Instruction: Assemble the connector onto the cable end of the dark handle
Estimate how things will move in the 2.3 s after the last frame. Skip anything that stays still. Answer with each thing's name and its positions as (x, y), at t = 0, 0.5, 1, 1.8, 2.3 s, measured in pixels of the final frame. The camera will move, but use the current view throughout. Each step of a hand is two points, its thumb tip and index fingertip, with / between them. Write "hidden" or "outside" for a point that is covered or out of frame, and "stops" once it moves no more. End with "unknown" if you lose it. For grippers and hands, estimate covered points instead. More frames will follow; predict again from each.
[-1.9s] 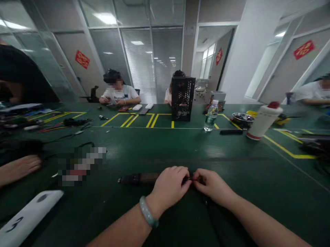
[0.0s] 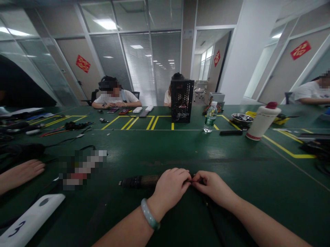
right hand: (194, 183)/(193, 185) (194, 183)/(193, 185) (196, 183)/(194, 184) (192, 182)/(193, 183) (191, 181)/(189, 172)

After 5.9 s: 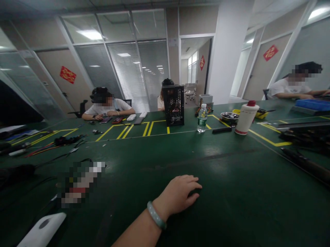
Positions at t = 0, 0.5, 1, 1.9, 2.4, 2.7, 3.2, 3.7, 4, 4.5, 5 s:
dark cylindrical handle with cable: (313, 169) (313, 169) (209, 174) (159, 177) (158, 176) (158, 176) (159, 176) (157, 177) (157, 177) (158, 178) (158, 179)
left hand: (199, 197)/(204, 188) (199, 197)/(204, 188) (200, 193)/(203, 175) (188, 182)/(189, 174) (185, 180)/(186, 175) (185, 179)/(187, 175) (185, 179)/(188, 175) (183, 180)/(186, 177) (185, 182)/(186, 178) (187, 181)/(186, 180) (188, 182)/(188, 180)

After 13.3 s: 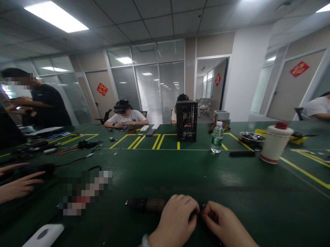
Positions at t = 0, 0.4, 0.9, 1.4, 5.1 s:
left hand: (195, 216)/(199, 213) (195, 216)/(200, 213) (195, 216)/(199, 214) (196, 216)/(198, 214) (210, 229)/(210, 202)
right hand: (205, 216)/(206, 221) (206, 216)/(205, 221) (206, 216)/(206, 221) (204, 215)/(204, 221) (226, 229)/(227, 222)

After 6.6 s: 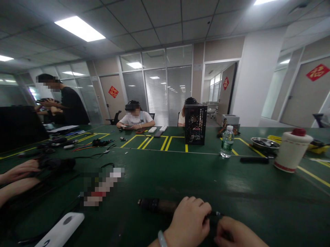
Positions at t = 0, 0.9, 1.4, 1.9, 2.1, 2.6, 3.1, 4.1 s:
right hand: (218, 235)/(217, 240) (209, 222)/(214, 230) (219, 218)/(218, 223) (219, 223)/(219, 226) (216, 220)/(216, 225) (218, 222)/(215, 226) (215, 220)/(214, 224) (216, 220)/(216, 225)

